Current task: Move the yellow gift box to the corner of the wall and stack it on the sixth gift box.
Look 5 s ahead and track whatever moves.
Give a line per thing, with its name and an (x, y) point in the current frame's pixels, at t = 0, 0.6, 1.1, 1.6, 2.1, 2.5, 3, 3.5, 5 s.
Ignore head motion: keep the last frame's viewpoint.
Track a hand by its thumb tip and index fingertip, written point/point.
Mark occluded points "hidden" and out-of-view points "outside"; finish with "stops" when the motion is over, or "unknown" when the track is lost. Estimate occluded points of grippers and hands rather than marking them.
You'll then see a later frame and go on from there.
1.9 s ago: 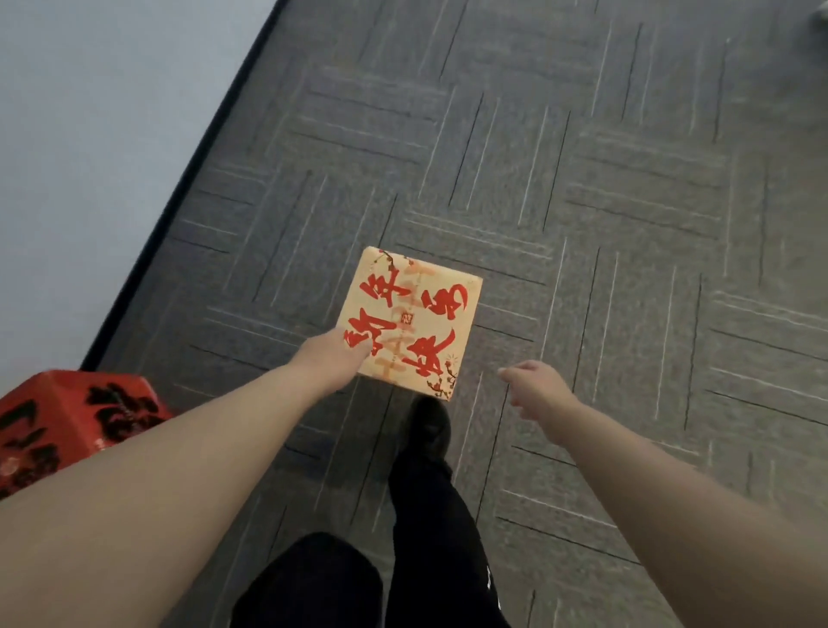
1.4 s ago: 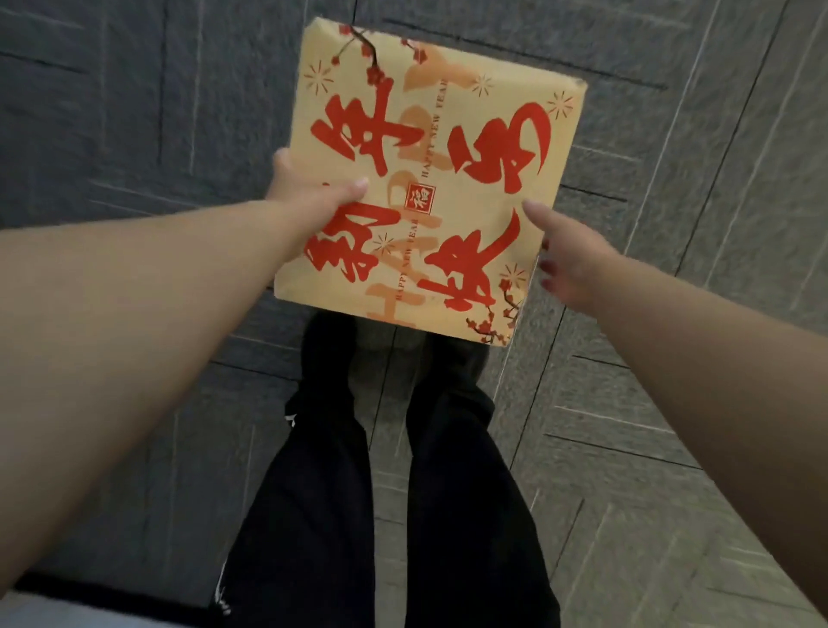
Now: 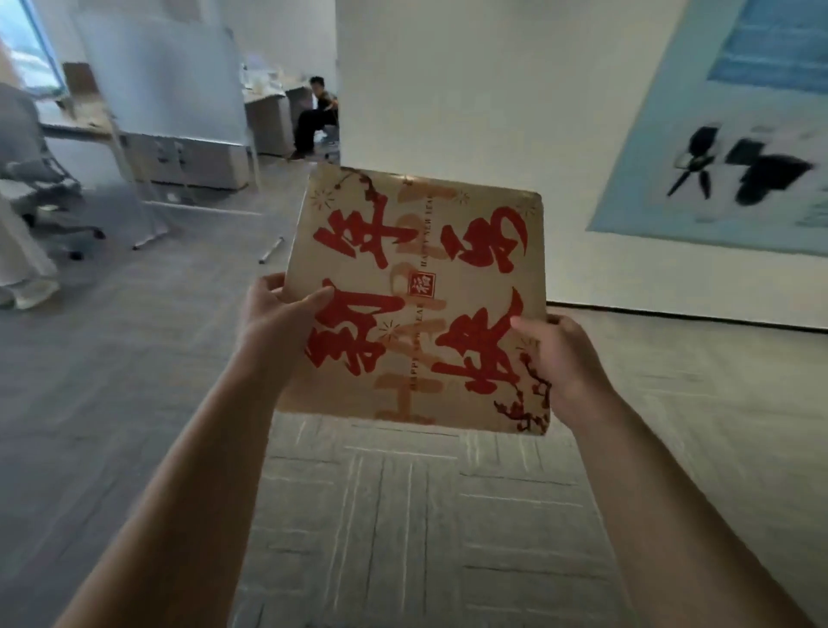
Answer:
yellow gift box: (418, 298) outside outside outside outside outside outside outside outside
left hand: (334, 286)/(302, 279) outside outside outside outside outside outside outside outside
right hand: (507, 321)/(511, 318) outside outside outside outside outside outside outside outside

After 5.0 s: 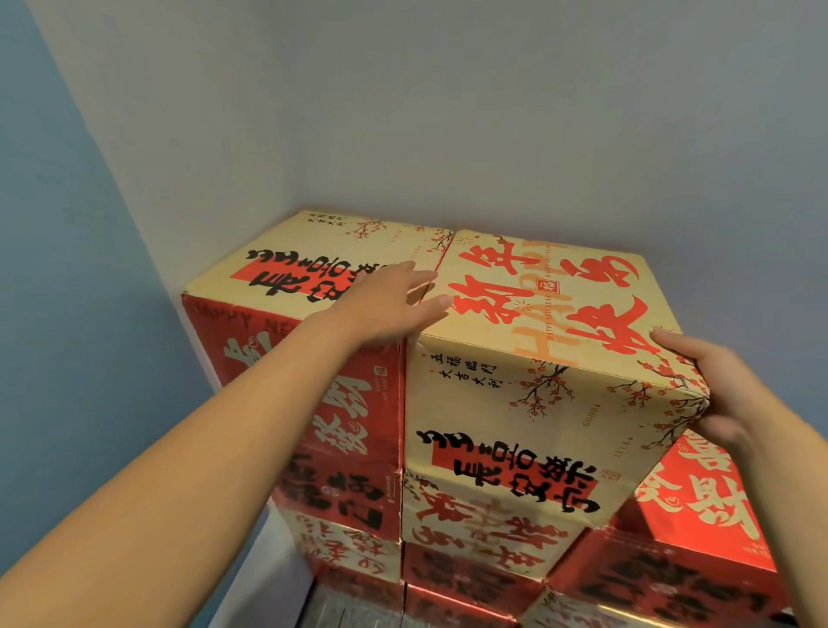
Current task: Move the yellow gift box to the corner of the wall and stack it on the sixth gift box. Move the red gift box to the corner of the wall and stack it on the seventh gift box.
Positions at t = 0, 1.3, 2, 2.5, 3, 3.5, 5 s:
left hand: (447, 294)/(435, 268) (432, 291)/(416, 276) (428, 298)/(416, 277) (425, 300)/(414, 278) (445, 294)/(431, 273) (598, 289)/(579, 260) unknown
right hand: (641, 334)/(630, 344) (636, 327)/(624, 337) (634, 333)/(623, 343) (672, 333)/(639, 346) (678, 326)/(648, 347) (767, 374)/(736, 386) unknown

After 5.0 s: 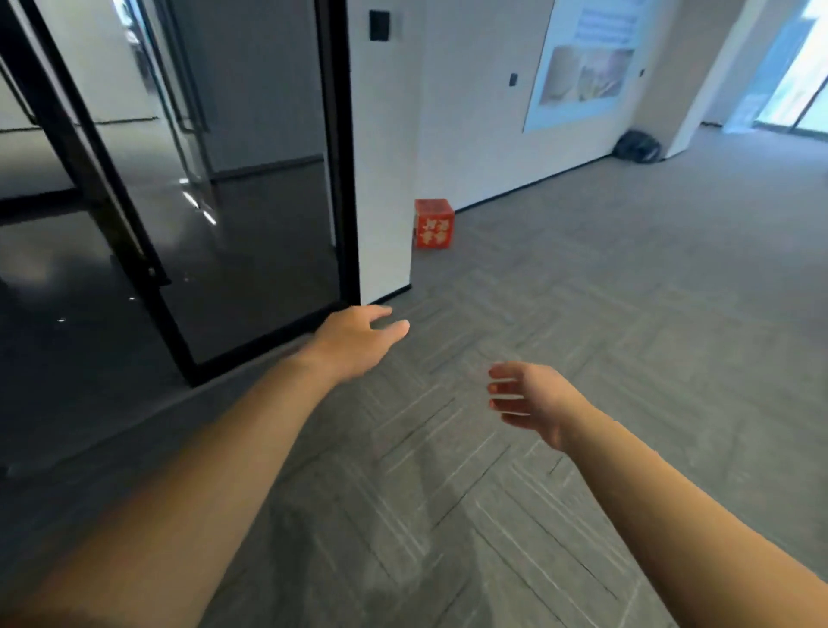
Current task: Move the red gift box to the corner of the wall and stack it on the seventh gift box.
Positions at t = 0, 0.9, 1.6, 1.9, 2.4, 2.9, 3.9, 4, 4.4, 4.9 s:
red gift box: (433, 224) (433, 224) (433, 224) (433, 224) (433, 224) (430, 224) (511, 102) (525, 98) (560, 99) (572, 104)
left hand: (409, 321)/(394, 308) (462, 152)/(455, 159) (474, 128)/(470, 134) (458, 128)/(456, 135) (435, 160)/(424, 170) (427, 202)/(418, 212) (498, 81)/(496, 82) (511, 77)/(510, 79) (544, 81)/(547, 81) (568, 84)/(574, 85)
right hand: (492, 368)/(485, 375) (496, 172)/(495, 176) (495, 140)/(493, 139) (481, 140)/(479, 141) (459, 163)/(459, 165) (444, 205)/(452, 210) (520, 87)/(523, 92) (530, 82)/(534, 88) (550, 82)/(554, 88) (547, 84)/(548, 92)

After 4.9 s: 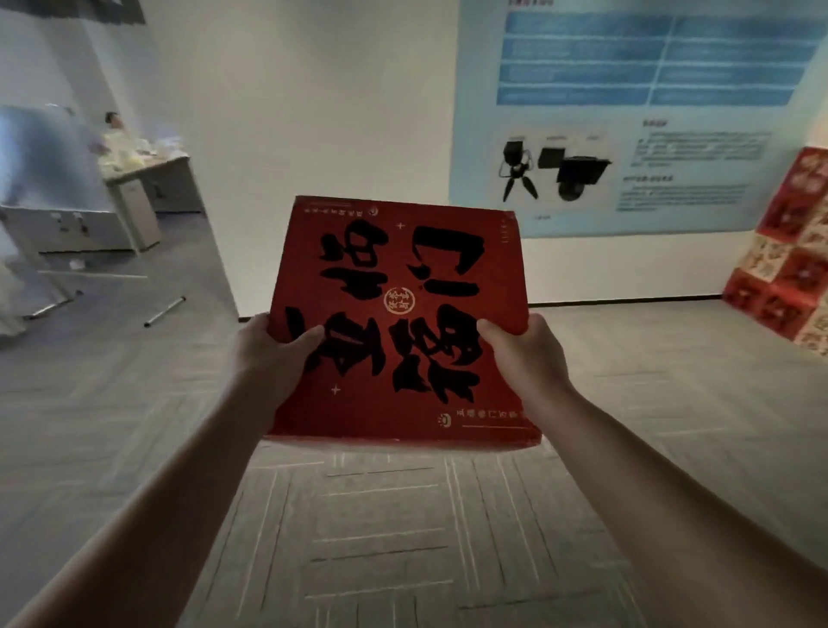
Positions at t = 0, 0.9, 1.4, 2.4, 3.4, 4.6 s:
red gift box: (401, 321) (798, 242) outside outside outside outside
left hand: (324, 326)/(309, 321) (760, 210)/(750, 212) (821, 188)/(811, 193) outside outside outside
right hand: (482, 315)/(498, 316) outside outside outside outside outside

